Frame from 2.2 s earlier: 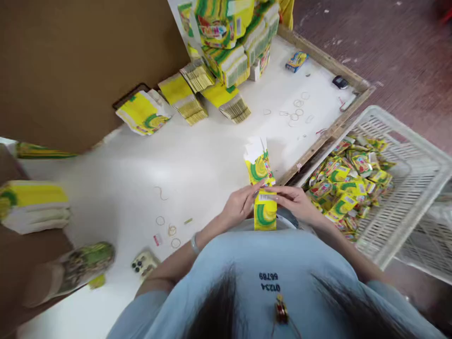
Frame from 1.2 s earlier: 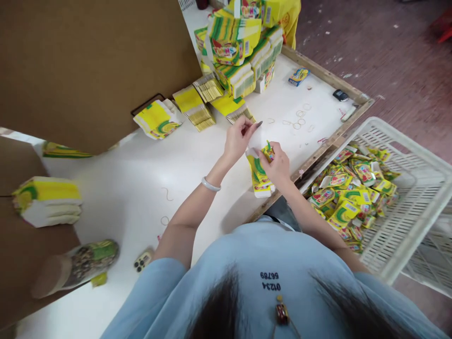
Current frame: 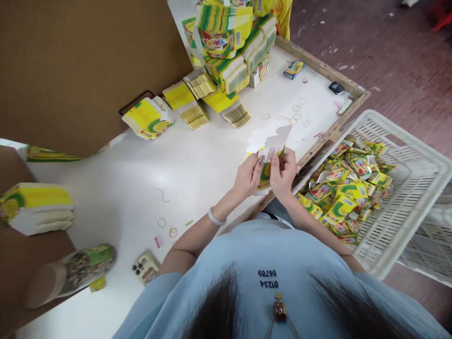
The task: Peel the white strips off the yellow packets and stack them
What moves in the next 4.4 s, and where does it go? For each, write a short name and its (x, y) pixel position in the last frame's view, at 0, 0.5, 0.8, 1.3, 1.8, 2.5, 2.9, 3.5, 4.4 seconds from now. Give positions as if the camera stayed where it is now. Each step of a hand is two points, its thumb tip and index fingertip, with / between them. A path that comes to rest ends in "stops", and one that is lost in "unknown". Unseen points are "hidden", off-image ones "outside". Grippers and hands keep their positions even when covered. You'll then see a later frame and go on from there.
yellow and green carton: (270, 162) (267, 168) (261, 182) (263, 204) (263, 208) (338, 186) stops
yellow and green carton: hidden hidden hidden (260, 159) (260, 159) (258, 157) (275, 167) (279, 174) (265, 202)
left hand: (263, 163)/(261, 172) (263, 182)/(268, 162) (254, 180)/(255, 165) (255, 198)/(259, 182) (259, 197)/(263, 184) (260, 139)/(253, 130) (265, 154)/(259, 153) (280, 197)/(282, 164) (256, 197)/(257, 182)
right hand: (274, 156)/(274, 155) (276, 165)/(264, 155) (268, 169)/(275, 158) (271, 191)/(267, 190) (263, 209)/(259, 192) (349, 178)/(363, 166) (266, 170)/(274, 148) (285, 168)/(281, 150) (273, 190)/(269, 185)

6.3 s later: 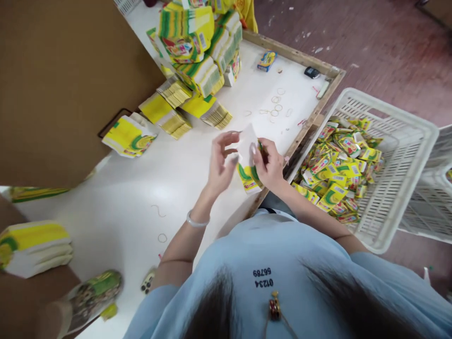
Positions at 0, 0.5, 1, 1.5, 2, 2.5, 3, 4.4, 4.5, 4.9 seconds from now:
yellow and green carton: (249, 156) (258, 166) (254, 190) (258, 209) (258, 206) (334, 169) hidden hidden hidden hidden
yellow and green carton: hidden hidden hidden (248, 166) (248, 166) (247, 164) (246, 153) (258, 206) stops
left hand: (241, 162)/(237, 134) (260, 186)/(255, 161) (246, 191)/(234, 170) (242, 196)/(246, 178) (247, 198)/(254, 184) (248, 143)/(240, 137) (231, 132)/(230, 141) (247, 199)/(243, 180) (245, 198)/(239, 174) (249, 195)/(252, 180)
right hand: (255, 153)/(254, 143) (261, 160)/(253, 153) (260, 180)/(262, 179) (262, 196)/(258, 191) (261, 204)/(253, 190) (340, 157)/(356, 140) (244, 154)/(247, 136) (265, 193)/(261, 182) (264, 210)/(258, 194) (259, 205)/(252, 189)

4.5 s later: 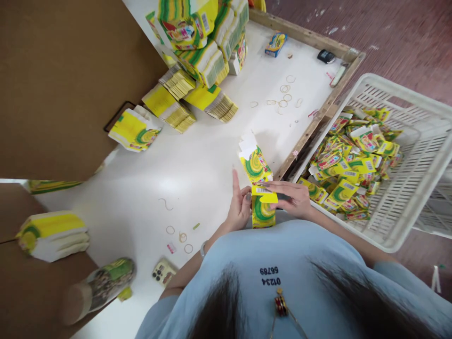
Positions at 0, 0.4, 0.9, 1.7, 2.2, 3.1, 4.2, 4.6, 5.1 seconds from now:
yellow and green carton: (263, 204) (263, 201) (333, 160) hidden hidden hidden hidden hidden hidden
yellow and green carton: (254, 160) (254, 160) (254, 160) (251, 150) (259, 160) (265, 205) (338, 169) hidden hidden
yellow and green carton: hidden hidden hidden hidden hidden (251, 157) (248, 156) (241, 145) (247, 185)
left hand: (250, 194)/(244, 169) (254, 191)/(258, 175) (255, 145)/(238, 127) (237, 141)/(246, 132) (261, 173)/(261, 153) (254, 200)/(255, 184) (249, 138)/(237, 126) (232, 123)/(235, 123) (249, 195)/(226, 163)
right hand: (269, 206)/(264, 190) (264, 201)/(258, 184) (348, 149)/(340, 145) (250, 148)/(250, 137) (267, 153)/(257, 147) (273, 191)/(267, 187) (344, 158)/(345, 147) (288, 152)/(297, 132) (256, 178)/(246, 167)

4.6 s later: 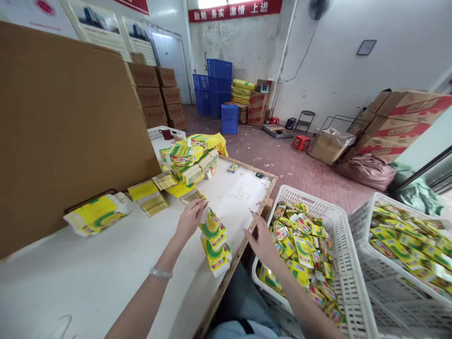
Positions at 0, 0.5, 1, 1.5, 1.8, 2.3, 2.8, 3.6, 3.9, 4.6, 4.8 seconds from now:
yellow and green carton: (210, 224) (209, 253) (219, 287) (221, 319) (224, 336) (235, 322) (284, 254) hidden hidden hidden hidden
yellow and green carton: hidden hidden hidden (219, 246) (219, 246) (219, 246) (217, 244) (223, 253) (222, 273) (226, 278) (227, 280)
left hand: (205, 206)/(208, 207) (209, 262)/(195, 231) (215, 280)/(222, 267) (207, 305)/(217, 302) (205, 314)/(214, 281) (226, 293)/(233, 281) (220, 225)/(211, 214) (210, 242)/(210, 243) (197, 275)/(210, 248) (226, 283)/(235, 270) (222, 288)/(219, 263)
right hand: (245, 228)/(249, 213) (217, 245)/(210, 238) (223, 259)/(228, 246) (224, 289)/(222, 305) (227, 331)/(218, 307) (237, 306)/(231, 287) (286, 246)/(285, 237) (219, 258)/(218, 238) (225, 270)/(224, 253) (235, 256)/(245, 233) unknown

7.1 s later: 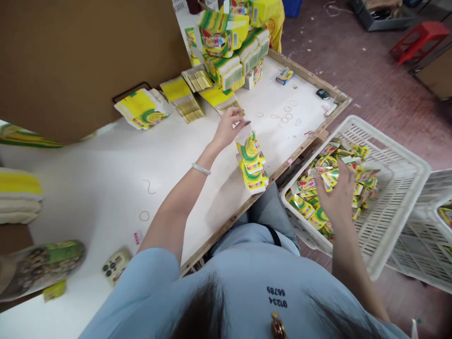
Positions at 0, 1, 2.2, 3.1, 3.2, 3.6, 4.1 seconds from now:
yellow and green carton: (249, 149) (265, 181) (263, 222) (331, 177) hidden hidden hidden
yellow and green carton: hidden (251, 163) (251, 163) (244, 157) (243, 153) (262, 168) (274, 166)
left hand: (252, 121)/(243, 126) (265, 193)/(269, 174) (257, 213)/(264, 199) (243, 135)/(238, 141) (241, 132)/(242, 134) (249, 151)/(254, 148) (264, 190)/(259, 161)
right hand: (314, 177)/(333, 159) (277, 175)/(273, 168) (264, 226)/(259, 208) (317, 179)/(329, 165) (298, 172)/(307, 157) (254, 167)/(255, 155) (267, 167)/(256, 158)

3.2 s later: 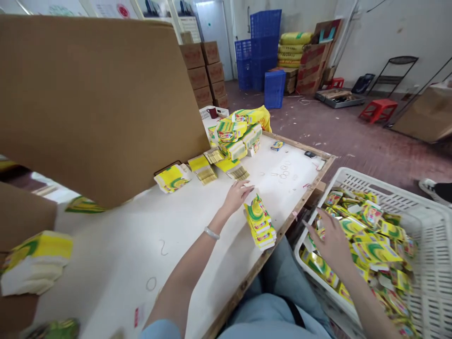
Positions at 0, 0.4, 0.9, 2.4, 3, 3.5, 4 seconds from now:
yellow and green carton: (255, 208) (269, 222) (279, 220) (284, 275) (310, 265) hidden hidden
yellow and green carton: hidden hidden (270, 209) (270, 209) (270, 209) (261, 202) (287, 233)
left hand: (252, 190)/(253, 191) (257, 207)/(262, 204) (276, 245)/(269, 215) unknown
right hand: (308, 225)/(314, 209) (264, 221)/(264, 209) (274, 221)/(265, 212) (271, 282)/(270, 251) (318, 249)/(308, 245) (303, 231)/(309, 215) (276, 230)/(277, 216)

